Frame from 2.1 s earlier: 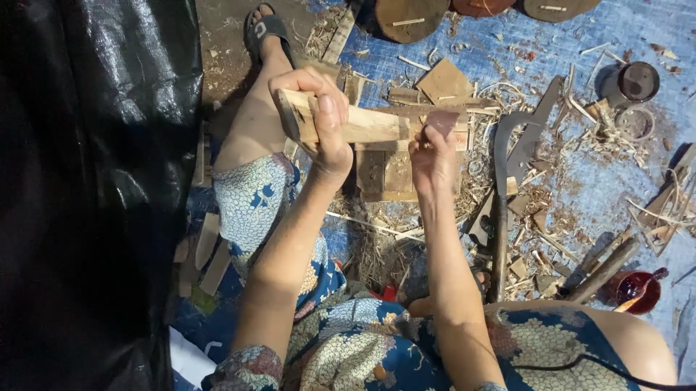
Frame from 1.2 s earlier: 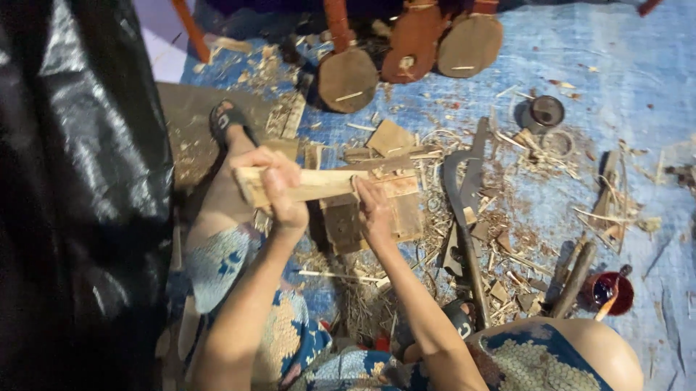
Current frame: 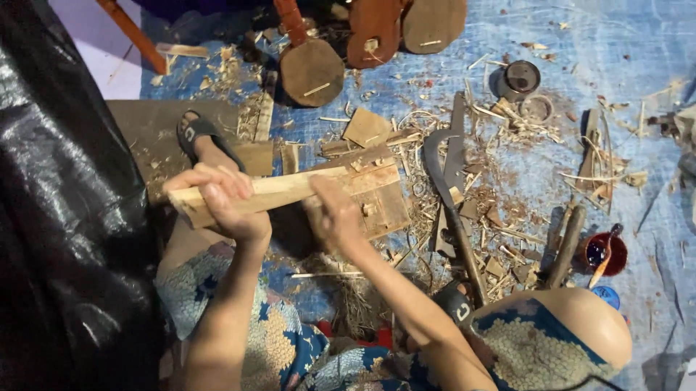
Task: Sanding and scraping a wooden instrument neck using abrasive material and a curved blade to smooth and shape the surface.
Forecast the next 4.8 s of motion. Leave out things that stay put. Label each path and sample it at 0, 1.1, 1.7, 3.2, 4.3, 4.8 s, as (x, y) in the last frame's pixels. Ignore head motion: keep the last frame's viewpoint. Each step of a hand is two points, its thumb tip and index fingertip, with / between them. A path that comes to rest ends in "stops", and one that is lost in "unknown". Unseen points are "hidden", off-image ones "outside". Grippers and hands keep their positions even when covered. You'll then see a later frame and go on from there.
pale wooden instrument neck: (264, 193) (246, 191) stops
reddish-brown sandpaper piece: (316, 184) (308, 180) (329, 168) (305, 176) (294, 183) (320, 173)
left hand: (204, 185)/(203, 178) (180, 181)/(185, 176) (177, 183)/(183, 180) (173, 188)/(178, 184) (166, 188)/(172, 188) (163, 187)/(177, 191)
right hand: (305, 199)/(308, 182) (317, 193)/(301, 178) (336, 183)/(320, 165) (314, 192)/(300, 173) (301, 198)/(291, 177) (327, 191)/(313, 169)

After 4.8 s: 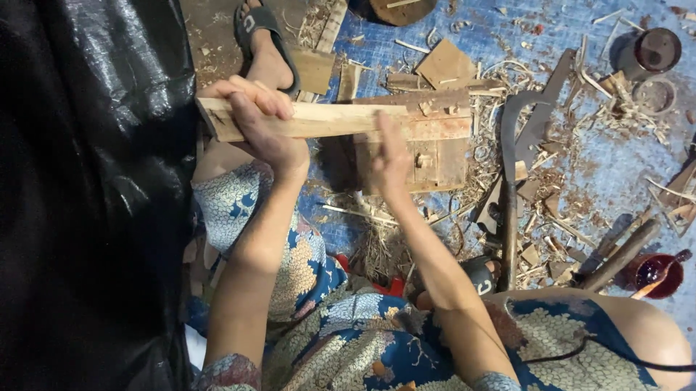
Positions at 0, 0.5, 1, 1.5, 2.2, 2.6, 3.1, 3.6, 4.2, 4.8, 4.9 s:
pale wooden instrument neck: (307, 119) (304, 125) (313, 119) (321, 125) (320, 125) (324, 120) (319, 118) (314, 118) (308, 116) (296, 106) (294, 101)
reddish-brown sandpaper piece: (382, 117) (379, 120) (390, 114) (359, 111) (386, 106) (401, 106) (385, 106) (395, 109) (406, 111) (381, 112) (358, 108)
left hand: (227, 92)/(239, 101) (233, 105)/(245, 100) (251, 100)/(257, 78) (264, 117)/(269, 86) (270, 108)/(260, 91) (280, 95)/(268, 81) (271, 93)/(261, 73) (264, 94)/(260, 82) (250, 83)/(246, 79) (225, 68)/(235, 65) (222, 64)/(230, 65)
right hand: (383, 139)/(377, 111) (378, 141)/(372, 117) (377, 128)/(386, 108) (360, 135)/(354, 109) (378, 124)/(378, 97) (401, 126)/(392, 100) (377, 128)/(379, 103) (398, 122)/(387, 99) (401, 132)/(401, 104) (378, 132)/(373, 102) (364, 139)/(357, 105)

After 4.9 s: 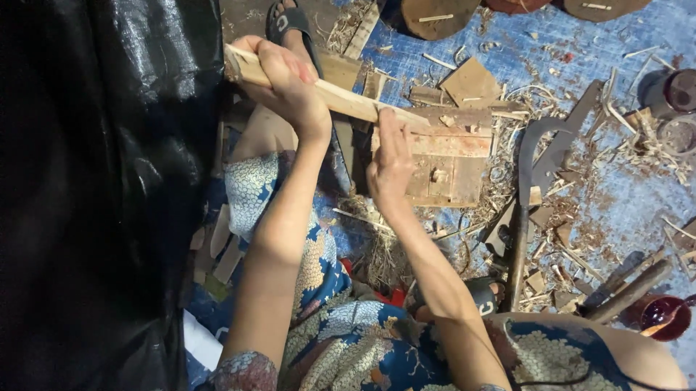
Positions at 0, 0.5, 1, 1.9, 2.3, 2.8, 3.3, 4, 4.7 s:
pale wooden instrument neck: (331, 97) (325, 90) (330, 98) (336, 107) (340, 112) (342, 111) (350, 111) (348, 120) (328, 166)
reddish-brown sandpaper piece: (385, 113) (389, 111) (388, 111) (379, 111) (378, 110) (399, 112) (425, 116) (577, 143) (648, 187)
left hand: (267, 52)/(275, 53) (249, 40)/(257, 42) (265, 52)/(269, 51) (280, 71)/(277, 68) (289, 76)/(285, 76) (281, 72)/(284, 75) (286, 80)/(290, 67) (248, 82)/(295, 77) (268, 180)/(318, 161)
right hand: (386, 144)/(385, 110) (392, 134)/(390, 107) (391, 136)/(388, 107) (383, 133)/(380, 114) (378, 138)/(376, 112) (402, 136)/(400, 112) (415, 122)/(417, 101) (559, 160)/(611, 136) (629, 205)/(679, 192)

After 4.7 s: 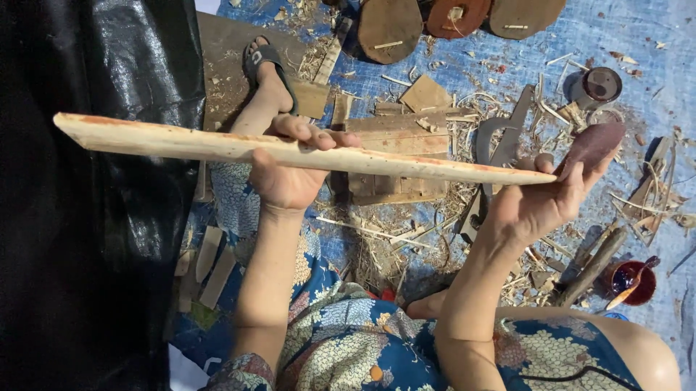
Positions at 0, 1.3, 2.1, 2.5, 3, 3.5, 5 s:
pale wooden instrument neck: (310, 155) (329, 119) (321, 115) (312, 114) (312, 116) (316, 115) (302, 114)
reddish-brown sandpaper piece: (592, 149) (438, 138) (368, 129) (361, 129) (392, 136) stops
left hand: (257, 159)/(301, 138) (277, 88)/(280, 85) (250, 88)/(266, 86) (235, 82)/(253, 84) (238, 84)/(252, 87) (250, 89)/(265, 83) (211, 71)/(230, 76)
right hand: (579, 165)/(617, 150) (438, 149)/(444, 127) (369, 153)/(366, 128) (362, 148)/(359, 127) (388, 160)/(390, 133) (394, 160)/(392, 134) (389, 157)/(388, 131)

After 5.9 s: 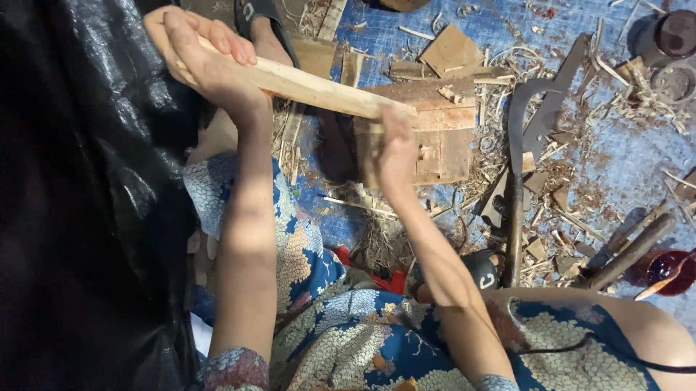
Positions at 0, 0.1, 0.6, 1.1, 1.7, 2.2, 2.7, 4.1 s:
pale wooden instrument neck: (291, 84) (290, 82) (300, 84) (297, 92) (298, 96) (309, 101) (313, 100) (308, 98)
reddish-brown sandpaper piece: (388, 111) (370, 100) (387, 95) (406, 107) (370, 106) (403, 102) (416, 104) (414, 111)
left hand: (165, 24)/(196, 29) (164, 22)/(197, 27) (185, 28)/(209, 24) (191, 39)/(215, 39) (195, 45)/(216, 45) (218, 57)/(228, 54) (232, 59)/(237, 50) (219, 49)/(228, 46)
right hand: (386, 126)/(379, 101) (376, 124)/(370, 98) (386, 111)/(383, 88) (397, 124)/(402, 99) (374, 141)/(372, 108) (400, 116)/(398, 99) (407, 125)/(413, 98) (412, 126)/(412, 108)

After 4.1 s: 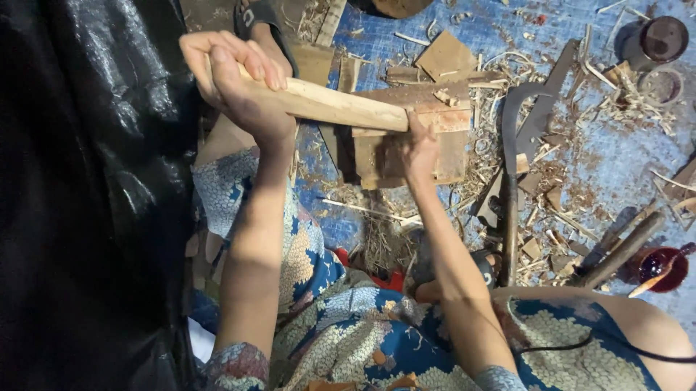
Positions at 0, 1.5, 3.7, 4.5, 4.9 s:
pale wooden instrument neck: (311, 101) hidden hidden (336, 103) (335, 114)
reddish-brown sandpaper piece: (411, 115) (501, 110) (492, 107) (393, 101) (361, 110)
right hand: (409, 130)/(409, 112) (502, 124)/(521, 104) (491, 112)/(500, 109) (396, 118)/(393, 99) (368, 141)/(365, 110)

